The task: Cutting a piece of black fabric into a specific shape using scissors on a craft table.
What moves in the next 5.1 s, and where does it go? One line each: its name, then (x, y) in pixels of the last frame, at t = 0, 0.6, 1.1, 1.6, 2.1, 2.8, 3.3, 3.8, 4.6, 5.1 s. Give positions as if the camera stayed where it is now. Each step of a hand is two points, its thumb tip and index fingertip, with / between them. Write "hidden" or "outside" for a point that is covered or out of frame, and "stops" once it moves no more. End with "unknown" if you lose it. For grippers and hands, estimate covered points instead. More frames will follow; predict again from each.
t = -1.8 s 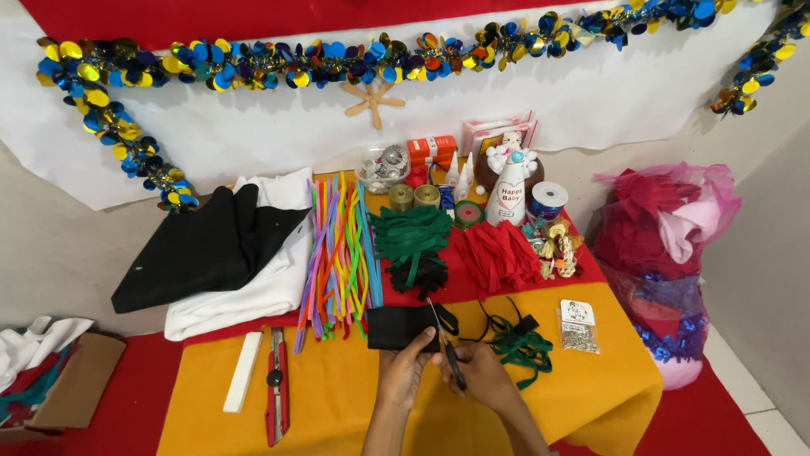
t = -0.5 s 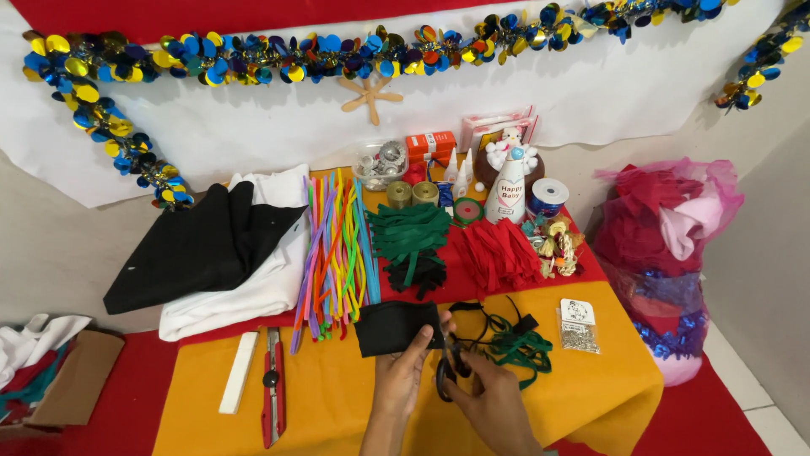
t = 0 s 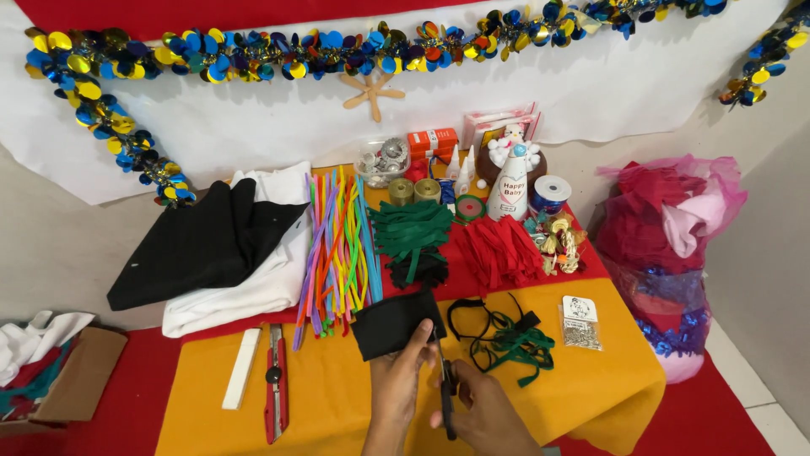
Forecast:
small black fabric piece: (397, 324) (401, 323) (401, 323) (403, 321) (406, 325) (405, 328) (405, 331) (407, 330) (405, 327) (429, 327)
black-handled scissors: (445, 380) (448, 373) (445, 374) (449, 365) (450, 363) (452, 358) (450, 356) (451, 350) (481, 332) (492, 311)
left hand: (428, 320)/(420, 324) (430, 329)/(424, 327) (433, 332)/(422, 327) (433, 330)/(426, 329) (437, 338)/(423, 328) (431, 324)/(409, 306) (432, 325)/(417, 325) (434, 323)/(418, 318) (419, 320)/(409, 307) (401, 328)/(391, 298)
right hand: (424, 418)/(439, 388) (423, 408)/(461, 389) (420, 401)/(454, 390) (427, 383)/(462, 390) (425, 389)/(457, 388) (429, 385)/(454, 380) (428, 377)/(464, 382) (432, 365)/(459, 377) (456, 337)/(455, 315) (456, 311)/(464, 309)

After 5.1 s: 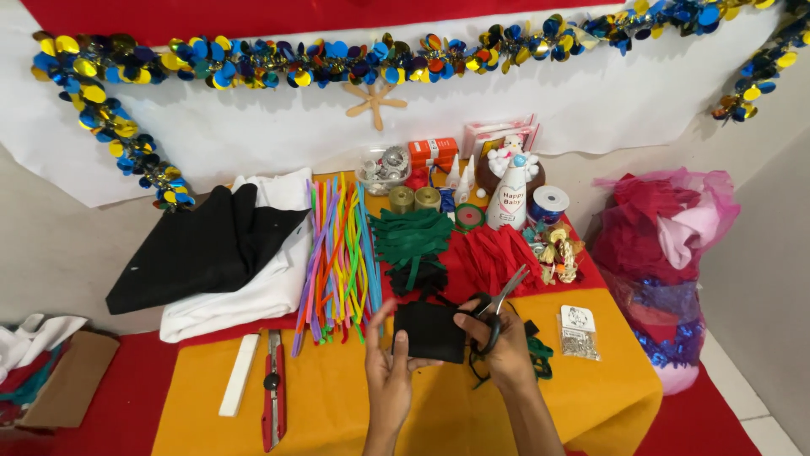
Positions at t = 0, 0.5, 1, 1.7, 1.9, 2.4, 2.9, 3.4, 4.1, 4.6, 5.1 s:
small black fabric piece: (429, 332) (426, 340) (430, 315) (392, 327) (395, 325) (405, 321) (403, 320) (402, 322) (404, 327) (406, 332) (406, 335)
black-handled scissors: (491, 317) (484, 316) (496, 314) (452, 382) (448, 379) (455, 376) (452, 368) (448, 365) (447, 364) (444, 362) (444, 355)
left hand: (401, 333)/(392, 303) (437, 352)/(436, 332) (390, 350)/(340, 320) (406, 319)/(390, 322) (413, 318)/(396, 324) (431, 323)/(420, 317) (429, 321)/(421, 319) (427, 326)/(420, 329) (430, 333)/(422, 337) (432, 340)/(422, 341) (431, 342)/(418, 339)
right hand: (456, 316)/(463, 314) (449, 318)/(453, 312) (459, 315)/(472, 313) (423, 422)/(441, 388) (413, 408)/(439, 391) (422, 405)/(452, 393) (426, 386)/(451, 395) (423, 383)/(441, 391) (420, 382)/(447, 390) (425, 378)/(432, 384) (422, 369)/(425, 371)

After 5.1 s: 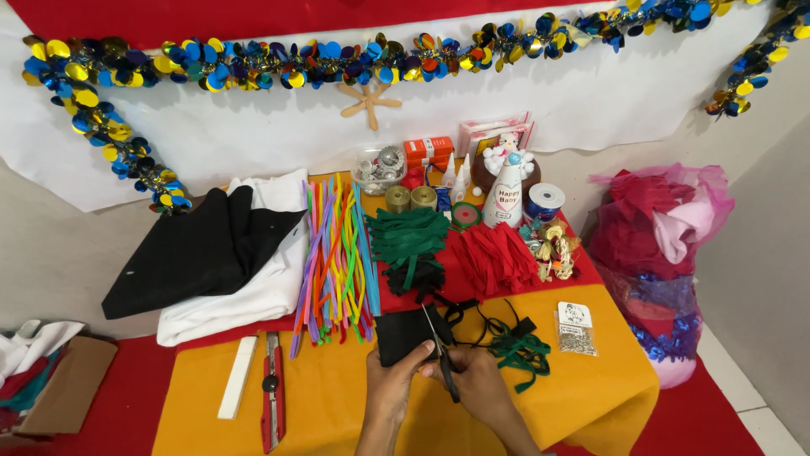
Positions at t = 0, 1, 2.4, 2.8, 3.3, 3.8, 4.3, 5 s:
small black fabric piece: (405, 336) (410, 332) (411, 322) (410, 321) (407, 319) (409, 323) stops
black-handled scissors: (443, 355) (465, 343) (449, 374) (449, 374) (447, 372) (447, 370) (443, 367) (441, 358)
left hand: (430, 342)/(417, 339) (427, 333)/(415, 326) (431, 337)/(416, 302) (431, 337)/(417, 301) (431, 336)/(414, 300) (432, 337)/(419, 301) (432, 343)/(419, 307) (433, 343)/(418, 308)
right hand: (422, 370)/(425, 371) (437, 349)/(444, 350) (422, 393)/(437, 393) (419, 395)/(438, 395) (423, 389)/(440, 399) (423, 387)/(435, 394) (419, 381)/(444, 387) (421, 370)/(445, 386)

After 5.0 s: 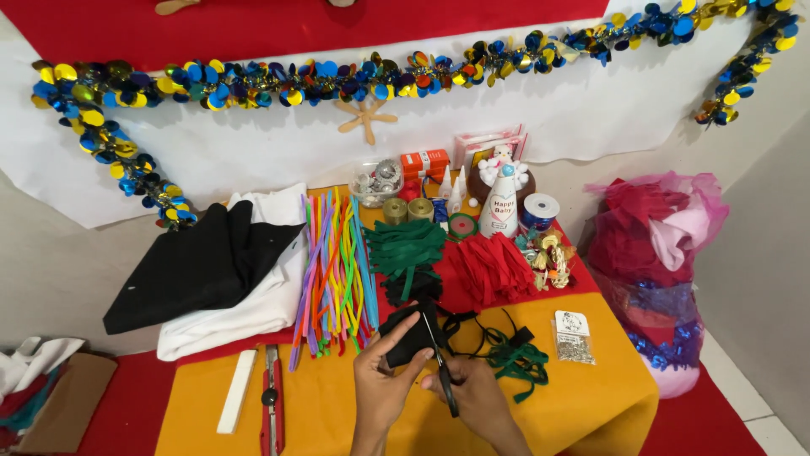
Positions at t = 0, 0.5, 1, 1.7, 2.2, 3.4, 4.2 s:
black-handled scissors: (442, 366) (441, 364) (440, 361) (440, 353) (465, 352) (440, 385) (439, 380)
right hand: (422, 378)/(447, 394) (418, 378)/(451, 387) (419, 374)/(452, 383) (423, 361)/(441, 388) (437, 358)/(436, 353) (411, 404)/(438, 404) (416, 397)/(434, 408)

